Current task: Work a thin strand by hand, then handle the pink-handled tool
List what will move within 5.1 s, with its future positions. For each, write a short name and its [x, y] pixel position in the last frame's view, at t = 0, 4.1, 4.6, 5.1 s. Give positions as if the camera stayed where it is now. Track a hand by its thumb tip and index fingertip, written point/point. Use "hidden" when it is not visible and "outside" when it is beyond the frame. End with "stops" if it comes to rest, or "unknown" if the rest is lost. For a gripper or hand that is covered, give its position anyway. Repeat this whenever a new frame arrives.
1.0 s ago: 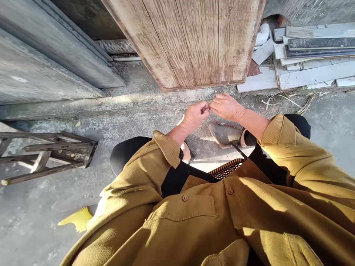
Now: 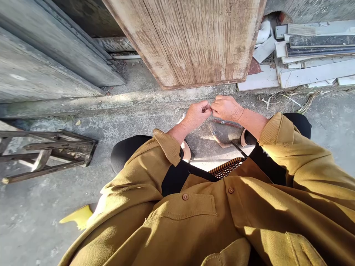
right hand: [213, 110]/[214, 111] [201, 150]/[197, 149] unknown

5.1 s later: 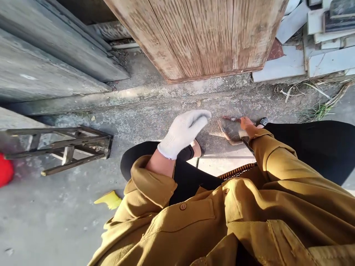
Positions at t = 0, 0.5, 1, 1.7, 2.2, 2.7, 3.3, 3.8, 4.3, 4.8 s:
pink-handled tool with grey wrapped middle: [234, 119] [233, 120] [231, 90] [260, 80] [246, 86] [238, 102] [265, 90] [253, 92] [249, 137] [252, 95]
left hand: [205, 119]/[211, 117] [201, 118]/[208, 115] [215, 105]/[210, 93] [211, 110]/[211, 109] [192, 101]/[193, 96] [242, 119]/[240, 116] [219, 116]/[223, 117] [225, 120]/[229, 120] [233, 125]/[233, 123] [234, 126]/[236, 127]
right hand: [238, 122]/[239, 120] [240, 121]/[238, 120] [235, 97]/[233, 95] [254, 89]/[253, 91] [253, 94]/[248, 77] [238, 107]/[237, 110] [260, 91]/[264, 97] [255, 96]/[253, 94] [256, 135]/[259, 136] [254, 97]/[256, 104]

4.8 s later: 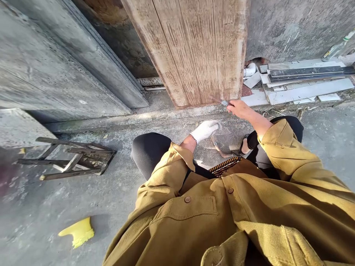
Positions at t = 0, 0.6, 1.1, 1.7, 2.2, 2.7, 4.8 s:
pink-handled tool with grey wrapped middle: [224, 103] [230, 122] [223, 102] [228, 131] [226, 108] [230, 136] [223, 113]
left hand: [218, 126]/[220, 128] [213, 119]/[216, 120] [217, 124]/[220, 125] [218, 120]/[220, 123] [222, 127]/[224, 130] [218, 120]/[218, 123] [219, 122]/[219, 126]
right hand: [228, 107]/[230, 110] [236, 123]/[236, 124] [224, 107]/[227, 111] [236, 132]/[235, 134] [230, 111]/[232, 111] [239, 135]/[240, 135] [228, 118]/[231, 120]

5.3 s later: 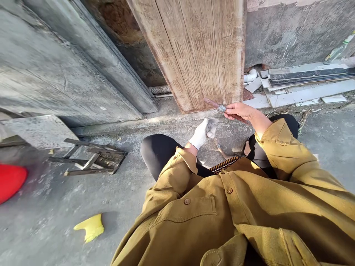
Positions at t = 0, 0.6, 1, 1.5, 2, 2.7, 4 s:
pink-handled tool with grey wrapped middle: [221, 109] [221, 118] [230, 142] [224, 114] [225, 131] [229, 137] [223, 110]
left hand: [209, 118]/[218, 123] [225, 137]/[224, 138] [222, 136]/[222, 137] [223, 131]/[223, 133] unknown
right hand: [222, 113]/[227, 115] [225, 122]/[227, 123] [238, 142]/[237, 142] [225, 118]/[228, 120] [232, 134]/[233, 134] [235, 136]/[235, 136] [226, 115]/[229, 118]

